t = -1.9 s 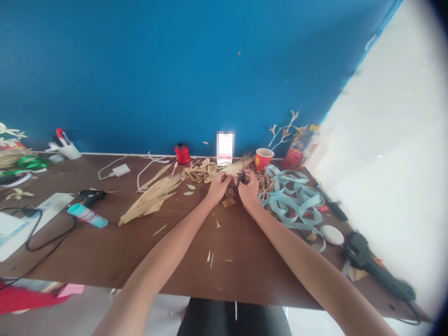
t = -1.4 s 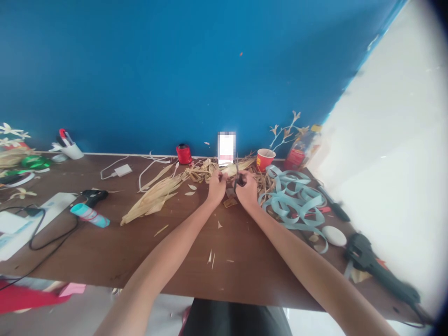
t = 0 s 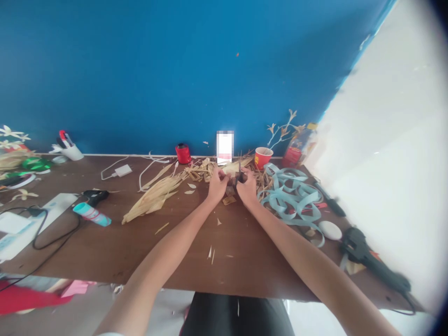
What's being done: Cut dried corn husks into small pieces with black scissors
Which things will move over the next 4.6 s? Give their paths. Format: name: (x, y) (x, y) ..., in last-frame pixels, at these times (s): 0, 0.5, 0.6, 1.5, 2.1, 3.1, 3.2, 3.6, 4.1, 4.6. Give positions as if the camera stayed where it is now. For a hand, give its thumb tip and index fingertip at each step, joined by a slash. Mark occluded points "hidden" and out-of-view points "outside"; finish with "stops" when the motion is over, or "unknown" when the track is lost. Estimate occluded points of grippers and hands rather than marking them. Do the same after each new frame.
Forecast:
black scissors: (241, 175) (242, 177) (241, 176) (242, 175) (237, 177) (231, 179) stops
left hand: (230, 175)/(225, 175) (231, 176)/(234, 173) (231, 177)/(234, 173) (231, 177)/(231, 172) (226, 171)/(219, 168) stops
right hand: (235, 179)/(239, 169) (235, 178)/(241, 168) (235, 179)/(240, 168) (236, 178)/(241, 169) (230, 179)/(232, 177) (230, 185)/(228, 182) stops

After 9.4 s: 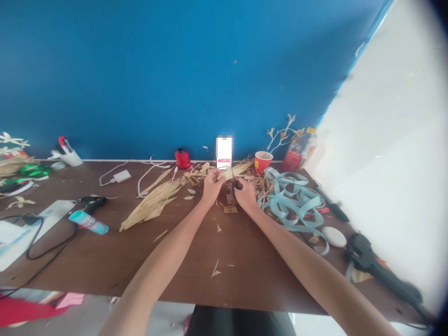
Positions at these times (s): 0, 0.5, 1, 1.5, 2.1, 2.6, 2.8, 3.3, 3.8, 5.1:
small dried corn husk piece: (223, 175) (229, 176) (227, 176) (230, 176) (223, 174) (223, 174) (223, 174) (220, 173) (216, 171) (213, 171)
left hand: (225, 177)/(221, 173) (235, 184)/(228, 171) (229, 178)/(224, 174) (232, 181)/(230, 176) (227, 173)/(220, 169) (228, 174)/(221, 171) (227, 174)/(221, 170) (224, 174)/(219, 167) (220, 174)/(217, 167) (215, 169)/(212, 168)
right hand: (233, 187)/(231, 185) (238, 182)/(242, 173) (234, 183)/(238, 175) (235, 183)/(237, 176) (230, 187)/(230, 182) (230, 189)/(228, 186) (230, 188)/(229, 188) (229, 189)/(228, 188) stops

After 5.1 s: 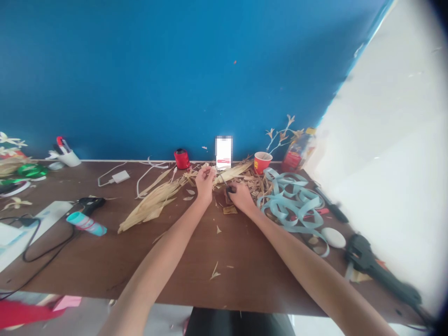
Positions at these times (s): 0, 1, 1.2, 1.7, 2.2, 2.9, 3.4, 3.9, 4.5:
black scissors: (229, 187) (228, 188) (228, 187) (228, 187) (228, 187) (241, 182) (244, 181) (234, 183) (231, 185)
small dried corn husk piece: (212, 172) (212, 172) (211, 171) (213, 172) (213, 172) (226, 175) (230, 177) (226, 176) (221, 176)
left hand: (214, 170)/(211, 169) (212, 167)/(211, 173) (213, 168)/(212, 172) (214, 170)/(214, 170) (215, 170)/(215, 167) (229, 178)/(227, 175) (233, 182)/(228, 174) (228, 177)/(225, 173) (219, 173)/(219, 172)
right hand: (228, 193)/(225, 191) (228, 194)/(225, 192) (227, 193)/(225, 191) (227, 193)/(225, 190) (230, 193)/(225, 192) (235, 182)/(237, 175) (238, 183)/(241, 174) (230, 188)/(230, 179) (231, 191)/(231, 183)

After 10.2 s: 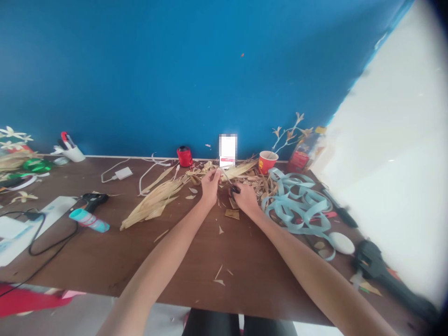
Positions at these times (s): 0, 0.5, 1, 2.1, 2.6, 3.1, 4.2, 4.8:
black scissors: (233, 187) (233, 188) (235, 185) (242, 182) (240, 184) (244, 183) (234, 186) (234, 185)
small dried corn husk piece: (220, 173) (218, 173) (222, 175) (232, 181) (232, 182) (230, 176) (224, 174) (224, 174)
left hand: (220, 170)/(221, 171) (218, 170)/(218, 172) (221, 171)/(220, 172) (232, 181)/(231, 188) (231, 185)/(235, 191) (231, 176)/(231, 178) (225, 172)/(226, 177) (225, 172)/(226, 177)
right hand: (232, 191)/(229, 188) (234, 193)/(229, 191) (234, 190)/(231, 188) (240, 186)/(241, 173) (240, 190)/(238, 176) (240, 186)/(242, 174) (234, 191)/(231, 185) (233, 192)/(230, 185)

